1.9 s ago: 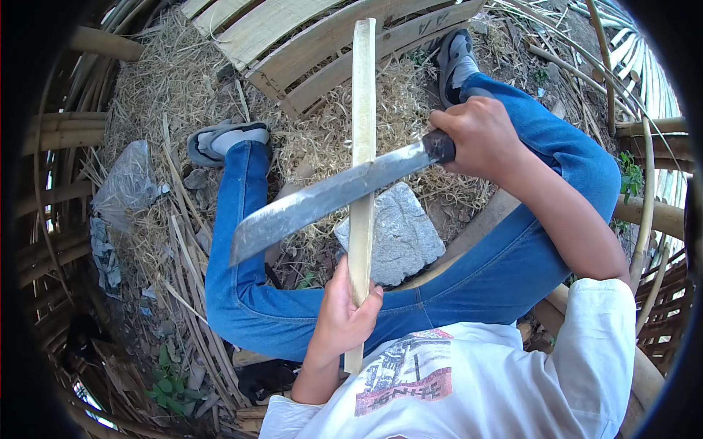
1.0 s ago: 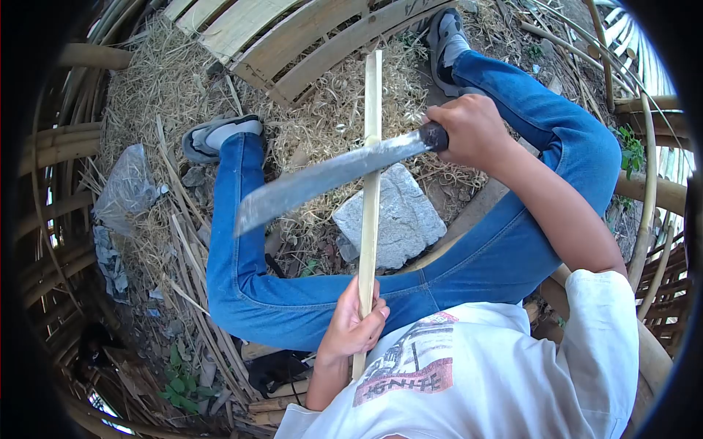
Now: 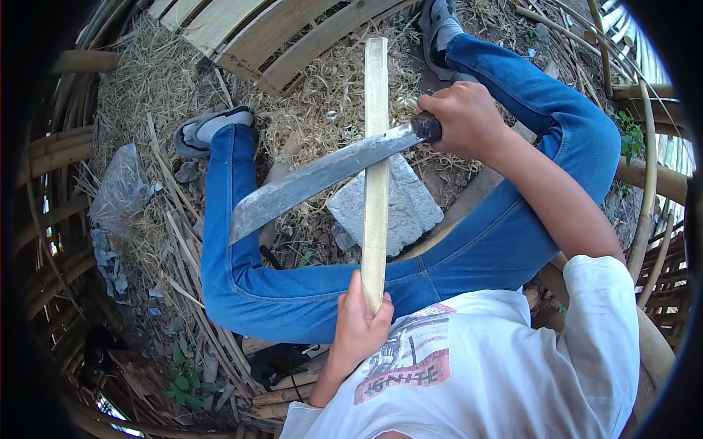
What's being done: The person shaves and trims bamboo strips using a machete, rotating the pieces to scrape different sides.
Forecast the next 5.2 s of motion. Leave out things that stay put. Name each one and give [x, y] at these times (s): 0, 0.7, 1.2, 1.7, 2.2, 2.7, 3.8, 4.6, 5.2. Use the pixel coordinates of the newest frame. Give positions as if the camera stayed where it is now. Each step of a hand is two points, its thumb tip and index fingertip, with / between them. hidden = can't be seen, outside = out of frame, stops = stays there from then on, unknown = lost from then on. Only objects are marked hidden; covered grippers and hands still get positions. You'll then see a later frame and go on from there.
machete with dark handle: [349, 160] [367, 65] [361, 63] [362, 79] [354, 115] [369, 33] [352, 112] [344, 132] [340, 111]
pale bamboo strip: [376, 225] [377, 218] [378, 227] [367, 235] [370, 235] [357, 222] [386, 157] [378, 145] [386, 166]
left hand: [387, 296]/[378, 287] [381, 310]/[373, 301] [385, 312]/[379, 301] [377, 308]/[369, 304] [380, 310]/[375, 298] [373, 318]/[366, 302] [416, 197]/[399, 193] [409, 170]/[390, 184] [405, 200]/[394, 206]
right hand: [433, 130]/[435, 117] [475, 57]/[474, 41] [461, 71]/[451, 49] [455, 70]/[447, 54] [449, 88]/[445, 72] [465, 66]/[456, 43] [427, 140]/[434, 122] [426, 135]/[429, 128] [426, 109]/[425, 107]

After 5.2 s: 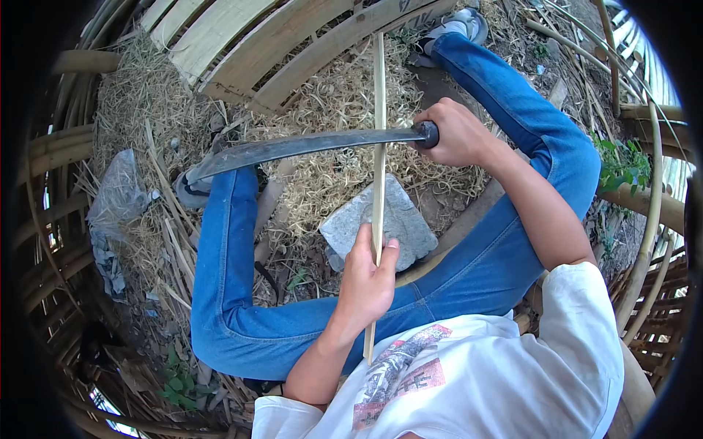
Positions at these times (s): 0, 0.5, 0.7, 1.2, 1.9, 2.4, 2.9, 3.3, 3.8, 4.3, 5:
machete with dark handle: [333, 140] [339, 115] [333, 139] [331, 167] [338, 126] [353, 78] [341, 106] [360, 89] [312, 226] [327, 235] [329, 161]
pale bamboo strip: [378, 204] [376, 208] [373, 200] [365, 207] [363, 241] [355, 245] [353, 258] [381, 260] [348, 258] [353, 256] [352, 249]
left hand: [395, 241]/[384, 246] [390, 250]/[381, 251] [389, 243]/[379, 246] [377, 261]/[371, 257] [368, 305]/[363, 302] [357, 313]/[349, 308] [358, 333]/[351, 331] [381, 340]/[372, 337] [375, 306]/[357, 289] [375, 304]/[368, 301] [370, 306]/[362, 309]
right hand: [424, 142]/[423, 138] [431, 128]/[427, 122] [421, 144]/[424, 140] [425, 148]/[422, 143] [434, 130]/[421, 119] [445, 109]/[435, 98] [439, 122]/[429, 111] [443, 109]/[437, 100] [400, 202]/[399, 198] [413, 204]/[411, 198] [422, 172]/[417, 168]

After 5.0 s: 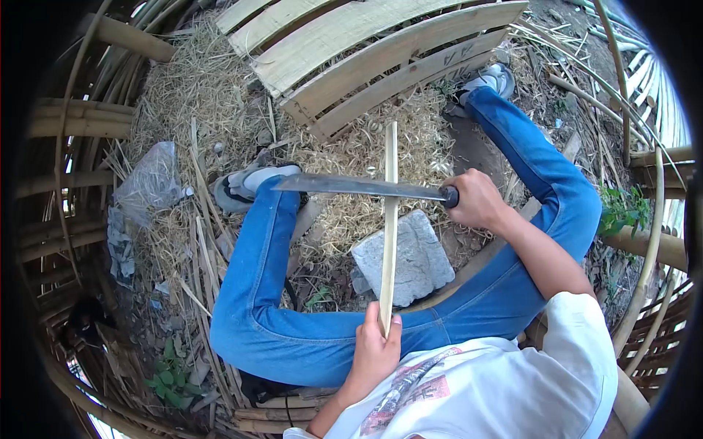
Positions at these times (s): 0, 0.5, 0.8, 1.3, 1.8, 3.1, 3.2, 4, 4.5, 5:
machete with dark handle: [376, 189] [385, 164] [357, 223] [388, 165] [380, 149] [378, 178] [389, 142] [391, 143] [415, 97] [389, 130]
pale bamboo strip: [389, 266] [398, 272] [394, 266] [386, 269] hidden [387, 281] [384, 284] [398, 280] [387, 278] [399, 282]
left hand: [398, 316]/[390, 319] [400, 326]/[391, 320] [397, 324]/[390, 318] [386, 334]/[380, 330] unknown
right hand: [452, 208]/[448, 204] [463, 181]/[457, 175] [443, 216]/[442, 211] [468, 175]/[461, 163] [455, 174]/[450, 163] [459, 182]/[453, 176] [464, 166]/[458, 157] [463, 177]/[459, 172] [463, 166]/[471, 165] [472, 171]/[467, 164]

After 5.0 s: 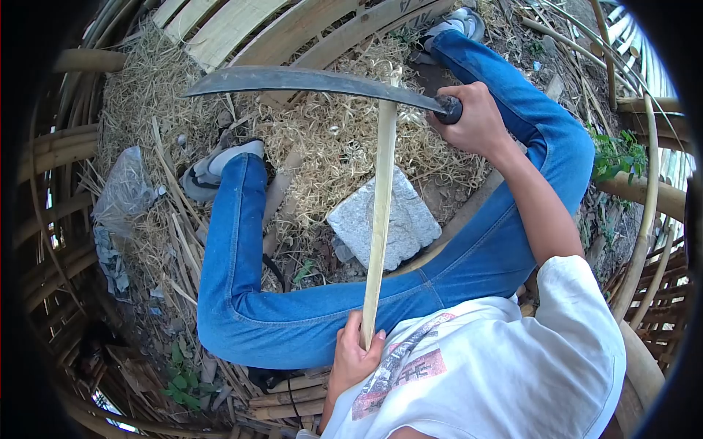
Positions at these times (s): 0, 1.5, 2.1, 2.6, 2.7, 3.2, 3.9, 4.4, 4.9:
machete with dark handle: [341, 83] [368, 42] [317, 147] [314, 173] [312, 191] [323, 206] [322, 180] [330, 122] [346, 43]
pale bamboo strip: [378, 247] [361, 249] [370, 194] [363, 150] [359, 153] [364, 156] [376, 169] [380, 174] [395, 180]
left hand: [382, 332]/[372, 321] [384, 329]/[374, 328] [381, 247]/[367, 243] [376, 201]/[363, 191] [373, 206]/[361, 193] [375, 218]/[361, 192] [378, 233]/[366, 217] [381, 243]/[370, 226] [381, 258]/[378, 244]
right hand: [441, 116]/[436, 108] [427, 114]/[440, 115] [422, 150]/[413, 142] [414, 164]/[411, 159] [410, 172]/[407, 166] [416, 170]/[417, 153] [422, 155]/[425, 143] [438, 120]/[440, 105] [446, 95]/[455, 92]

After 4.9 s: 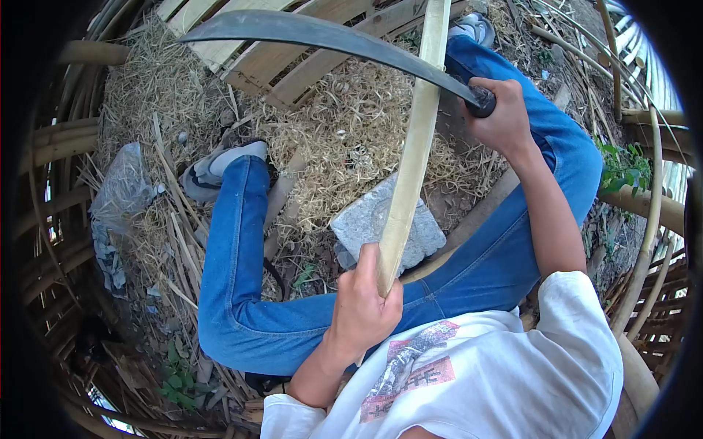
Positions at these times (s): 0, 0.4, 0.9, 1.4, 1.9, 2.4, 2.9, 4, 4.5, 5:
machete with dark handle: [360, 45] [357, 75] [342, 131] [358, 87] [342, 119] [332, 135] [323, 216] [334, 237] [339, 187] [344, 269]
pale bamboo strip: [406, 192] [395, 216] [380, 226] [384, 231] [375, 240] [364, 250] [357, 222] [362, 236] [367, 242] [321, 232]
left hand: [390, 272]/[387, 258] [381, 302]/[377, 291] [372, 302]/[366, 289] [363, 313]/[359, 299] [359, 322]/[355, 306] [364, 325]/[344, 304] [359, 295]/[340, 281] [387, 296]/[375, 280] [397, 309]/[386, 288] [382, 330]/[369, 298]
right hand: [462, 105]/[471, 103] [465, 119]/[462, 107] [451, 135]/[447, 118] [466, 114]/[463, 98] [455, 121]/[452, 107] [442, 135]/[434, 121] [423, 182]/[425, 173] [425, 199]/[425, 188] [445, 165]/[443, 149] [435, 194]/[434, 181]

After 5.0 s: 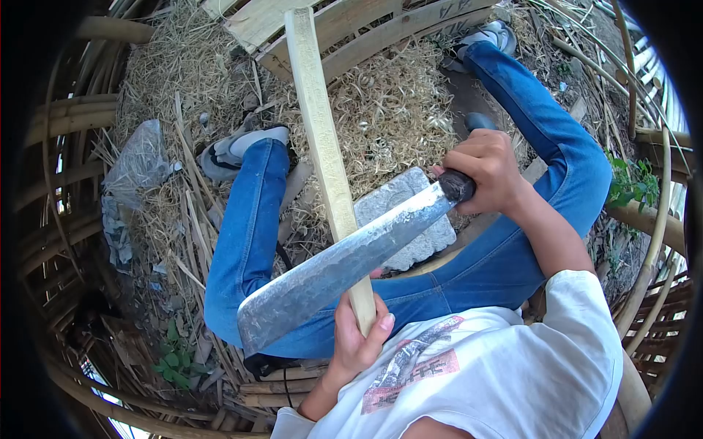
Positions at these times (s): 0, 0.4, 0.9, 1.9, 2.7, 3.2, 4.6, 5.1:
machete with dark handle: [360, 251] [350, 199] [354, 160] [349, 149] [376, 127] [420, 45] [374, 128] [386, 145]
pale bamboo strip: [341, 214] [380, 180] [392, 179] [386, 192] [393, 199] [403, 213] [399, 213] [402, 236]
left hand: [392, 314]/[381, 282] [395, 251]/[384, 253] [392, 211]/[388, 222] [407, 242]/[389, 246] [404, 247]/[390, 247] [404, 259]/[394, 256] [412, 256]/[395, 251] [412, 285]/[396, 279]
right hand: [452, 187]/[452, 174] [451, 170]/[455, 159] [450, 165]/[449, 158] [451, 156]/[443, 147] [473, 134]/[465, 117] [496, 96]/[499, 88] [464, 139]/[459, 133] [470, 143]/[473, 135]

